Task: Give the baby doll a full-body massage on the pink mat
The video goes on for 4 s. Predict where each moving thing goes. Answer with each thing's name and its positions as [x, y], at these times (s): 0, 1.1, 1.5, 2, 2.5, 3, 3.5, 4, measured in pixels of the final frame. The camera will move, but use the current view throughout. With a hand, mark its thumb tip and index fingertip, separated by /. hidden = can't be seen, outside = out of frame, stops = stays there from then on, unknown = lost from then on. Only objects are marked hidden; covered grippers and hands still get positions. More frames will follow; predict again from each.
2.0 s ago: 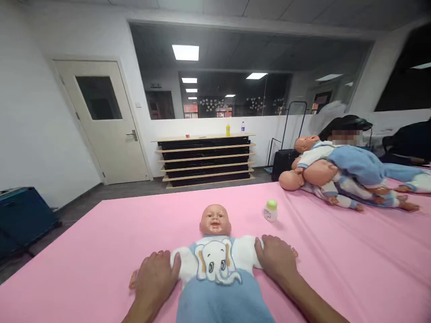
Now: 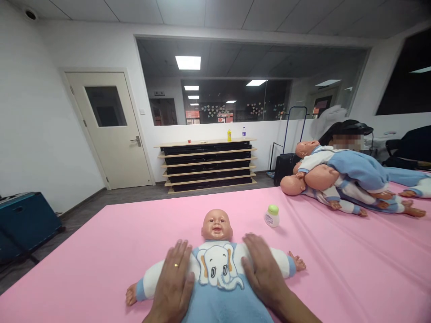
left hand: [190, 270]/[191, 245] [195, 267]/[179, 249] [201, 284]/[204, 252] [207, 286]/[202, 252] [199, 270]/[195, 251] [201, 271]/[201, 256] [203, 269]/[198, 248] [199, 260]/[197, 259]
right hand: [244, 258]/[243, 238] [243, 256]/[250, 241] [243, 266]/[240, 238] [232, 274]/[233, 245] [237, 265]/[238, 246] [234, 265]/[234, 248] stops

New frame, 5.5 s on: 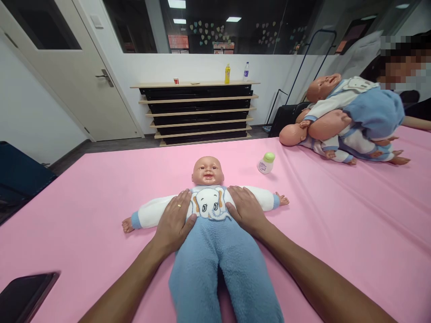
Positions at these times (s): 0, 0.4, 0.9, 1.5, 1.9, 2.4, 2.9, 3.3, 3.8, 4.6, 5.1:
left hand: [194, 215]/[194, 193] [185, 206]/[179, 194] [184, 205]/[177, 194] [182, 206]/[174, 189] [193, 216]/[196, 194] [185, 206]/[186, 193] [201, 220]/[196, 193] [192, 209]/[190, 190] [206, 215]/[190, 189] [201, 212]/[204, 197] [204, 215]/[201, 194]
right hand: [227, 203]/[227, 190] [238, 196]/[244, 190] [225, 208]/[223, 191] [238, 197]/[250, 184] [239, 197]/[250, 185] [241, 196]/[246, 179] [221, 212]/[223, 189] [225, 205]/[225, 188] [214, 215]/[224, 187] [215, 217]/[213, 196] [215, 218]/[215, 193]

